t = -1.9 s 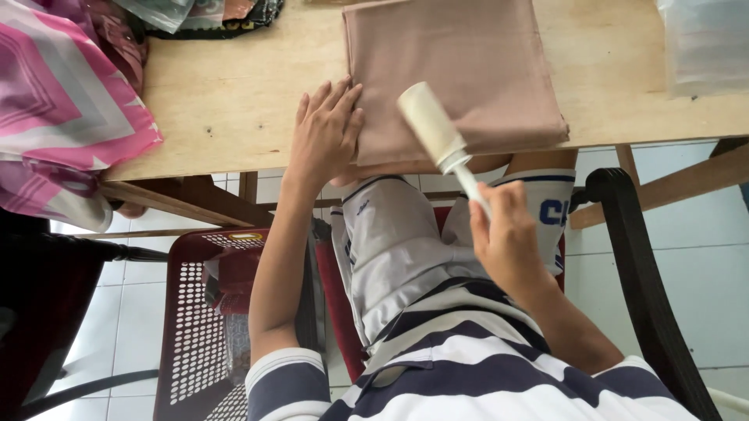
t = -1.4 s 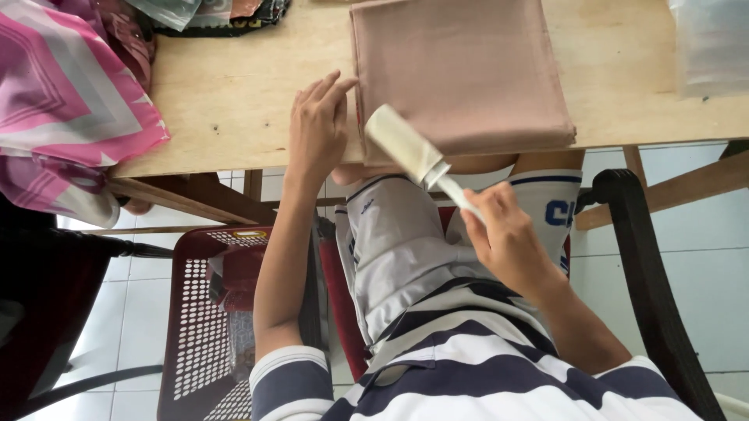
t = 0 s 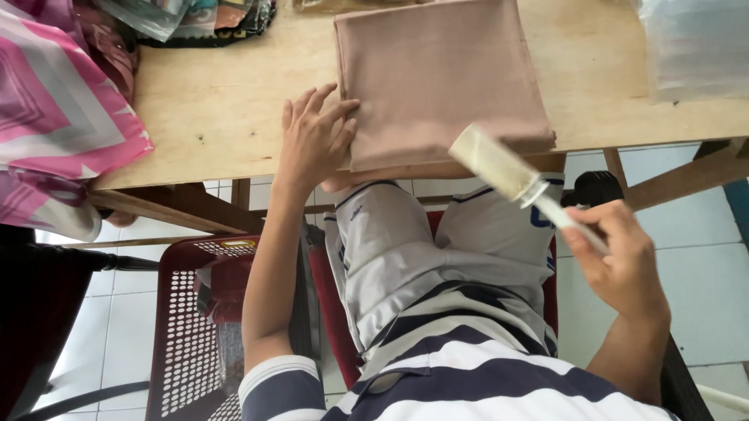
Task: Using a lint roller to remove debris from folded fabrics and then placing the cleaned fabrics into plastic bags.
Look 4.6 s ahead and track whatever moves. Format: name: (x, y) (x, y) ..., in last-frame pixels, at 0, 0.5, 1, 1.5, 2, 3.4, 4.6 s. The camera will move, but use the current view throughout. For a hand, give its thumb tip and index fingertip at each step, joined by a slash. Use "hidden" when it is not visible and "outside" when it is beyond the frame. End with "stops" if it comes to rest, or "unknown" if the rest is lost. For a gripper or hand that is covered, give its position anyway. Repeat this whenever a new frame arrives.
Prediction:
white lint roller: (509, 175) (556, 164) (526, 150) (398, 98) (383, 50) (478, 24) hidden
left hand: (353, 120)/(356, 102) (353, 121)/(356, 103) (342, 113)/(339, 88) (306, 91)/(302, 65) (330, 100)/(309, 72) (355, 122)/(353, 98) (349, 78)/(341, 53)
right hand: (572, 228)/(578, 215) (613, 226)/(619, 212) (580, 218)/(583, 205) (425, 173)/(428, 165) (408, 114)/(410, 111) (515, 66)/(522, 58) outside

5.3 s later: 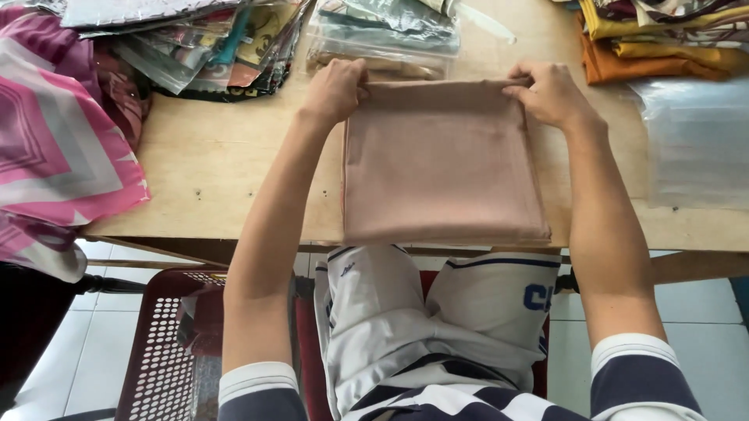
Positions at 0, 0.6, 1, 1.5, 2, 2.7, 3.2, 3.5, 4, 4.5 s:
white lint roller: (468, 12) hidden hidden hidden hidden hidden hidden hidden (479, 21) (392, 190)
folded pinkish-tan fabric: (442, 161) (461, 195) (459, 206) (449, 199) (459, 193) (458, 166) (454, 175) (455, 171) (453, 175) (461, 189)
left hand: (363, 93)/(363, 85) (372, 207)/(382, 194) (382, 256)/(388, 244) (437, 194)/(418, 158) (391, 159)/(376, 160) (461, 171)/(450, 130) (423, 181)/(403, 136) (425, 182)/(403, 138) (409, 173)/(388, 128) (363, 188)/(338, 122)
right hand: (505, 90)/(506, 86) (563, 212)/(564, 206) (560, 248)/(557, 232) (439, 205)/(453, 164) (532, 161)/(535, 161) (456, 164)/(466, 130) (468, 166)/(501, 137) unknown

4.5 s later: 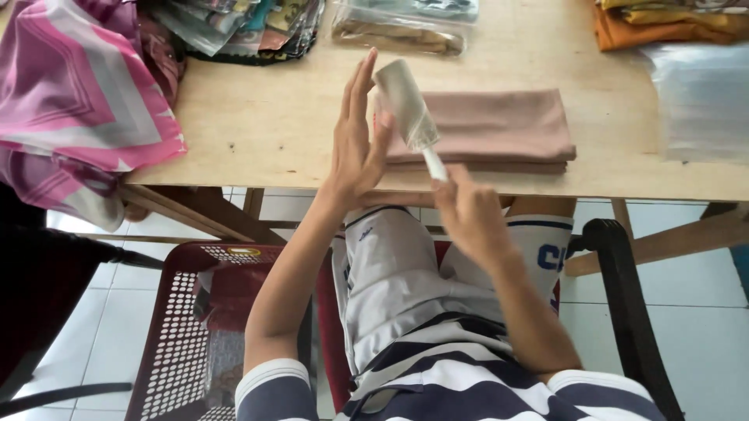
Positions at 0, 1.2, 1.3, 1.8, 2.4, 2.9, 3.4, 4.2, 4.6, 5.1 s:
white lint roller: (413, 119) (569, 121) (510, 110) (557, 123) (396, 135) (587, 130) (552, 135) (439, 130) (557, 128) (565, 127)
left hand: (388, 116)/(365, 58) (411, 149)/(396, 110) (411, 150)/(395, 109) (412, 156)/(393, 108) (353, 108)/(341, 70) (400, 155)/(398, 121) (392, 158)/(389, 130) (384, 132)/(372, 85) (400, 159)/(400, 128) (395, 160)/(392, 132)
right hand: (435, 179)/(434, 175) (560, 171)/(566, 182) (513, 176)/(519, 182) (547, 175)/(556, 182) (413, 188)/(425, 183) (578, 180)/(589, 182) (552, 189)/(564, 192) (456, 188)/(460, 190) (553, 188)/(558, 186) (564, 178)/(566, 181)

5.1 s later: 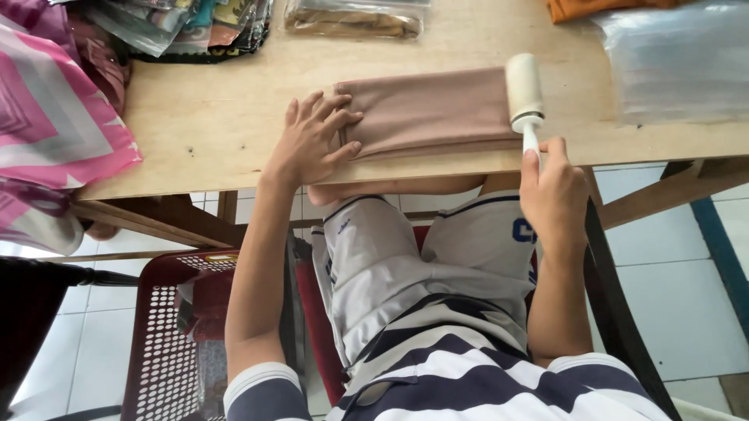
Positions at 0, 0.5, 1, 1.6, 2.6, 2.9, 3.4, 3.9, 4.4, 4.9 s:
white lint roller: (525, 101) (343, 129) (334, 139) (380, 74) (432, 106) (458, 77) (487, 101) (517, 131) (508, 121) (488, 125)
folded pinkish-tan fabric: (433, 113) (432, 113) (432, 113) (432, 113) (430, 130) (431, 116) stops
left hand: (362, 149)/(357, 122) (318, 107)/(301, 67) (316, 107)/(297, 66) (320, 122)/(319, 101) (339, 122)/(349, 112) (343, 122)/(349, 113) (347, 128)/(349, 114) stops
right hand: (529, 152)/(532, 154) (368, 179)/(376, 175) (360, 182)/(369, 172) (436, 89)/(422, 72) (492, 106)/(470, 95) (507, 95)/(496, 76) (539, 101)/(527, 91) (566, 120)/(551, 108) (557, 114)/(544, 100) (532, 117)/(520, 99)

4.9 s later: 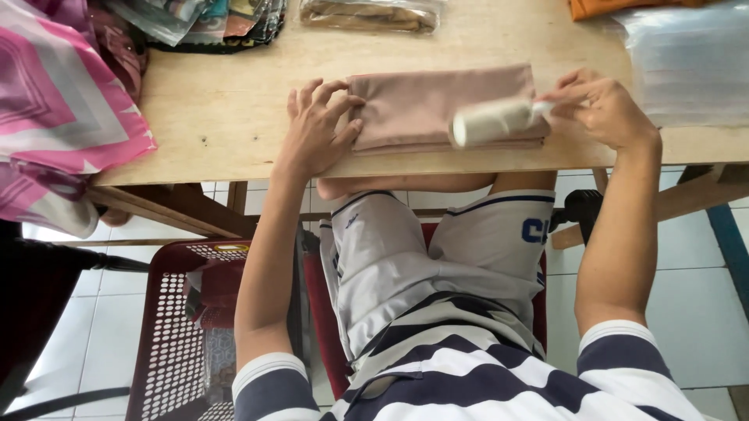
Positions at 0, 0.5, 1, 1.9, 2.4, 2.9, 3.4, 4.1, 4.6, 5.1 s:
white lint roller: (506, 120) (472, 83) (440, 131) (397, 72) (424, 91) (437, 120) (491, 153) (524, 100) (510, 93) (474, 143)
left hand: (363, 122)/(363, 103) (362, 122)/(363, 104) (343, 104)/(350, 85) (322, 87)/(324, 60) (330, 91)/(337, 66) (356, 109)/(364, 96) (367, 123)/(363, 103) (366, 123)/(362, 101) (367, 123)/(362, 100) (361, 119)/(359, 99)
right hand: (551, 113)/(540, 94) (525, 100)/(516, 77) (491, 117)/(474, 106) (454, 94)/(436, 73) (484, 101)/(462, 83) (493, 117)/(478, 108) (539, 133)/(524, 120) (582, 116)/(569, 98) (566, 110)/(553, 93) (526, 128)/(509, 116)

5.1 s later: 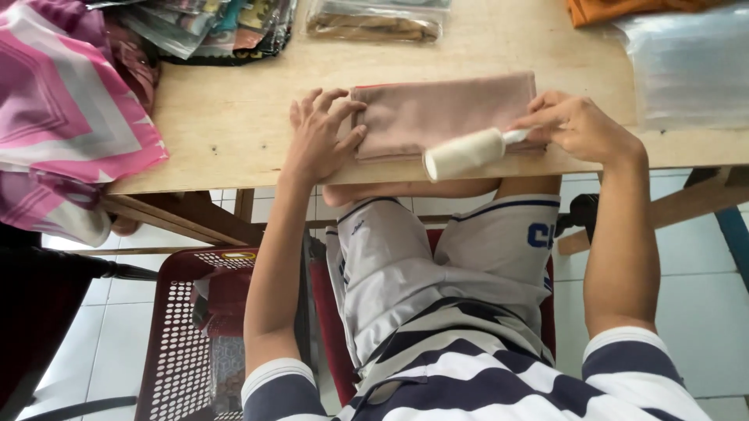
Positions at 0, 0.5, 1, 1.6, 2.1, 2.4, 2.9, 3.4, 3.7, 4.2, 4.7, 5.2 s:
white lint roller: (477, 150) (431, 113) (407, 98) (440, 151) (503, 88) (526, 115) (503, 92) (440, 143) (404, 120) (396, 121) (406, 158) (429, 104)
left hand: (366, 128)/(364, 108) (344, 113)/(348, 88) (334, 103)/(338, 76) (354, 116)/(370, 101) (369, 127)/(370, 120) (370, 130)/(369, 120) (368, 135)/(368, 119) (357, 121)/(364, 116) (333, 106)/(347, 92) (330, 97)/(337, 74) (363, 120)/(372, 118) (366, 125)/(370, 115)
right hand: (528, 134)/(511, 122) (481, 121)/(467, 108) (464, 108)/(447, 96) (494, 133)/(474, 123) (553, 114)/(545, 92) (580, 124)/(568, 107) (554, 113)/(547, 92) (495, 133)/(478, 121) (468, 122)/(449, 112) (452, 122)/(434, 110) (465, 147)/(445, 140) (483, 107)/(469, 96)

